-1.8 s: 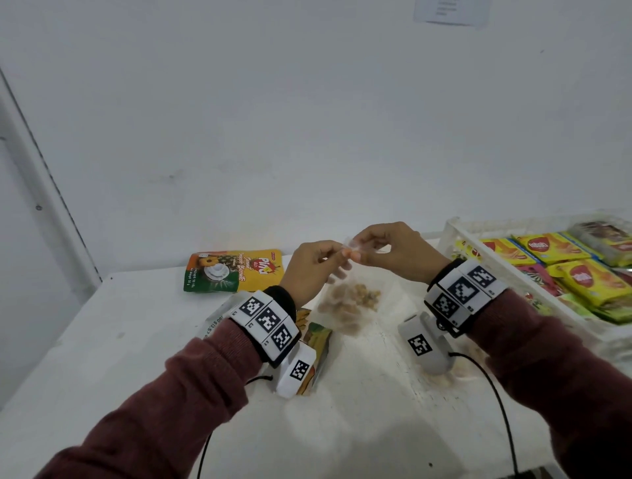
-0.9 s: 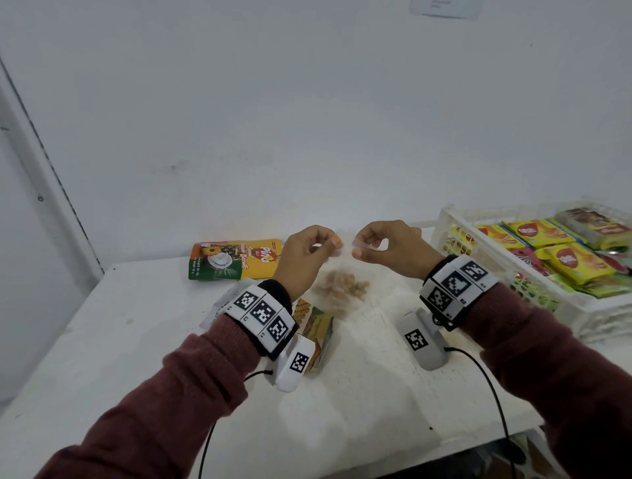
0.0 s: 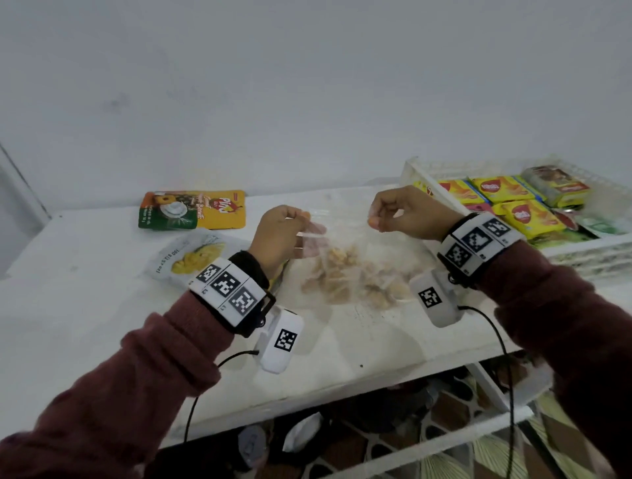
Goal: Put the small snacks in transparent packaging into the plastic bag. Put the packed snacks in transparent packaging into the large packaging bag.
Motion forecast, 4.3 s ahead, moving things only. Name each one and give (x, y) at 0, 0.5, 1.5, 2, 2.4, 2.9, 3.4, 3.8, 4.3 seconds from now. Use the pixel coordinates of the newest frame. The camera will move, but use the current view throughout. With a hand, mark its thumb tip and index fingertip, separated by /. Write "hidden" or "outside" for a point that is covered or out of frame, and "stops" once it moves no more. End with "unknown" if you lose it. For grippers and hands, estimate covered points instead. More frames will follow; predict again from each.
jackfruit chips pouch: (197, 259) (197, 259) (197, 259) (298, 268) (228, 282) (137, 182) (84, 212) (147, 202) (156, 188)
clear plastic bag of snacks: (336, 267) (349, 297) (337, 243) (333, 238) (330, 234) stops
clear plastic bag of snacks: (387, 286) (387, 286) hidden hidden (358, 239) stops
left hand: (308, 217)/(308, 218) (355, 292)/(334, 261) (344, 257)/(321, 230) (248, 247)/(239, 235) (196, 309)/(185, 280) (180, 150)/(170, 139) (213, 212)/(222, 203) (211, 195)/(216, 198) (209, 206)/(233, 199)
right hand: (368, 225)/(372, 223) (385, 275)/(386, 247) unknown

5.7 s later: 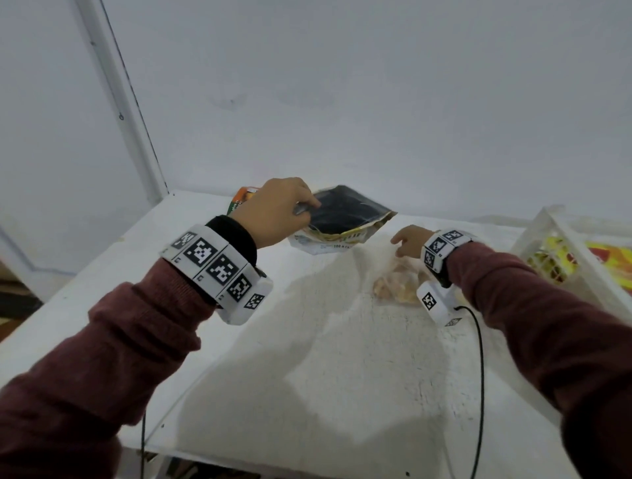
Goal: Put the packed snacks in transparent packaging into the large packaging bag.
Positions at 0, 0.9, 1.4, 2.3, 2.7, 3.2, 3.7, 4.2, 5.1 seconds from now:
jackfruit chips pouch: (338, 222) (326, 234) (323, 237) (334, 232) (335, 243) (321, 252) (337, 231) (352, 233) (366, 225)
clear plastic bag of snacks: (397, 281) (384, 295) (383, 296) (381, 298) (366, 193) (333, 223) hidden hidden hidden
left hand: (309, 207)/(321, 201) (295, 215)/(309, 209) (291, 211)/(309, 202) (311, 219)/(324, 204) (321, 225)/(315, 223) (314, 234)/(331, 208) (323, 215)/(344, 190) (339, 204)/(354, 177) (347, 191)/(354, 176)
right hand: (396, 252)/(393, 241) (412, 269)/(388, 258) (382, 307)/(379, 269) (392, 310)/(381, 277) (382, 208)/(400, 154) (360, 231)/(353, 221) (355, 269)/(354, 251) (375, 236)/(372, 237) (441, 222)/(426, 214)

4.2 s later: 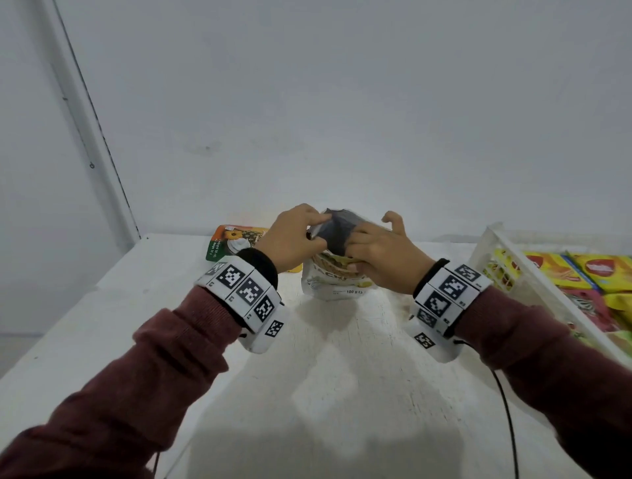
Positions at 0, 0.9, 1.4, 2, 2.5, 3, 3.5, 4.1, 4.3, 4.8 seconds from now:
jackfruit chips pouch: (336, 261) (347, 253) (353, 250) (353, 252) (350, 253) stops
clear plastic bag of snacks: (415, 313) (415, 313) (410, 303) (426, 292) (415, 297) (408, 298) (405, 295) (406, 289) (406, 296) (425, 225)
left hand: (323, 236)/(333, 211) (328, 224)/(332, 211) (331, 230)/(337, 218) (330, 231)/(332, 213) (329, 234)/(331, 215) (327, 234)/(331, 216) (327, 234)/(330, 215) (327, 230)/(331, 211) (328, 229)/(331, 211) (332, 234)/(332, 211)
right hand: (356, 261)/(353, 263) (409, 244)/(395, 238) (396, 276)/(388, 264) (406, 254)/(403, 258) (413, 274)/(404, 271) (405, 306)/(397, 280) (409, 310)/(397, 280) (424, 285)/(397, 268) (407, 312)/(398, 275) (436, 232)/(428, 200)

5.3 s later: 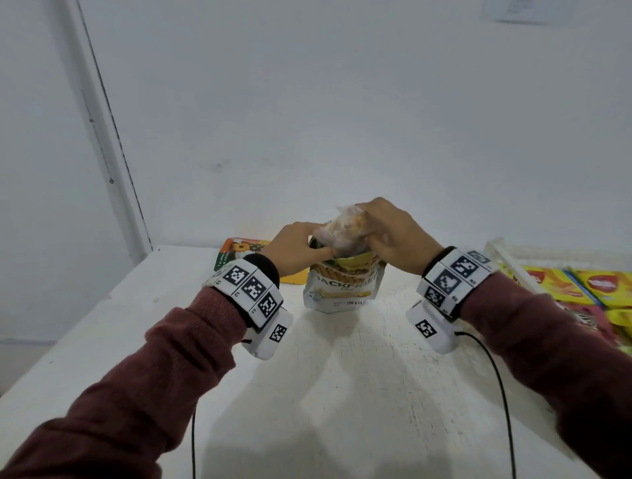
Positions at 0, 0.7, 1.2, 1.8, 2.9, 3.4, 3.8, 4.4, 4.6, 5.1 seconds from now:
jackfruit chips pouch: (344, 278) (340, 276) (340, 278) (336, 279) (356, 263) stops
clear plastic bag of snacks: hidden hidden hidden hidden (461, 320) (419, 346) (419, 345) (415, 297) (416, 311) (413, 305)
left hand: (334, 250)/(337, 241) (339, 255)/(343, 225) (336, 241)/(339, 216) (331, 246)/(329, 246) (344, 241)/(346, 223) (340, 239)/(344, 227) (342, 239)/(347, 229) stops
right hand: (371, 234)/(351, 208) (344, 270)/(344, 273) (348, 261)/(350, 263) (352, 280)/(353, 257) (449, 302)/(436, 285) (412, 303)/(405, 293) (410, 313)/(420, 314) (426, 275)/(419, 280) (427, 289)/(414, 278) (407, 316)/(405, 287)

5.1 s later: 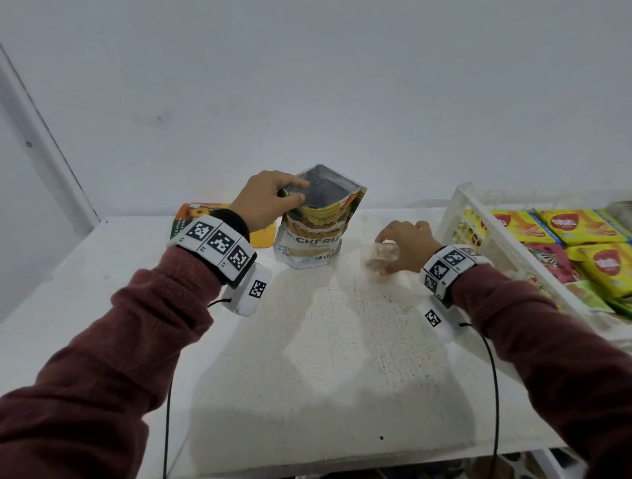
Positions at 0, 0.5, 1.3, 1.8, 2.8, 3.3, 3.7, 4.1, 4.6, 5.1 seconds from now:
jackfruit chips pouch: (317, 218) (316, 220) (315, 237) (304, 235) (303, 239) (311, 227) (315, 195) (316, 203) (303, 224) (302, 241)
clear plastic bag of snacks: (382, 259) (378, 268) (332, 156) (319, 195) hidden hidden hidden hidden hidden hidden
left hand: (300, 195)/(309, 184) (303, 192)/(310, 184) (307, 204)/(305, 179) (313, 196)/(294, 162) (285, 190)/(285, 198) (291, 246)/(267, 205) (293, 266)/(277, 243) (272, 253)/(269, 250) (305, 242)/(294, 214) (301, 256)/(292, 225)
right hand: (377, 270)/(375, 242) (377, 290)/(365, 249) (339, 174)/(337, 127) (317, 228)/(309, 186) (306, 229)/(303, 203) (314, 195)/(329, 195) (321, 177)/(325, 172) (320, 174)/(326, 180) (303, 201)/(307, 202) (323, 234)/(347, 167)

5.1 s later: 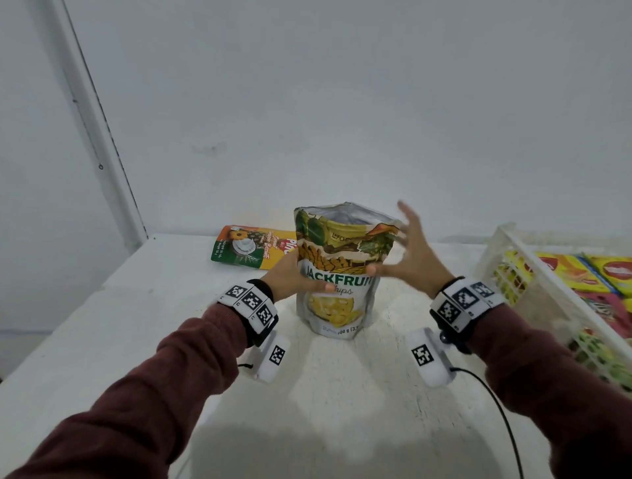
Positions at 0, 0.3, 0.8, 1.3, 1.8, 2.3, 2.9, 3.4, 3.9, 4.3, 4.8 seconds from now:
jackfruit chips pouch: (341, 272) (342, 270) (341, 272) (343, 281) (338, 290) (329, 290) (330, 287) (317, 286) (313, 286) (313, 272) (335, 233)
left hand: (340, 286)/(330, 254) (334, 260)/(331, 251) (334, 292)/(333, 267) (329, 237)/(330, 236) (320, 228)/(327, 232) (302, 212)/(310, 224) (296, 212)/(303, 222) (282, 213)/(287, 224) (304, 264)/(294, 248) (303, 269)/(306, 267) (288, 224)/(286, 225)
right hand: (367, 268)/(389, 202) (338, 275)/(341, 249) (340, 305)/(339, 274) (349, 261)/(351, 239) (322, 221)/(326, 223) (312, 207)/(313, 210) (340, 214)/(344, 219) (344, 215)/(349, 223) (353, 221)/(358, 226) (318, 250)/(327, 260) (333, 235)/(337, 226)

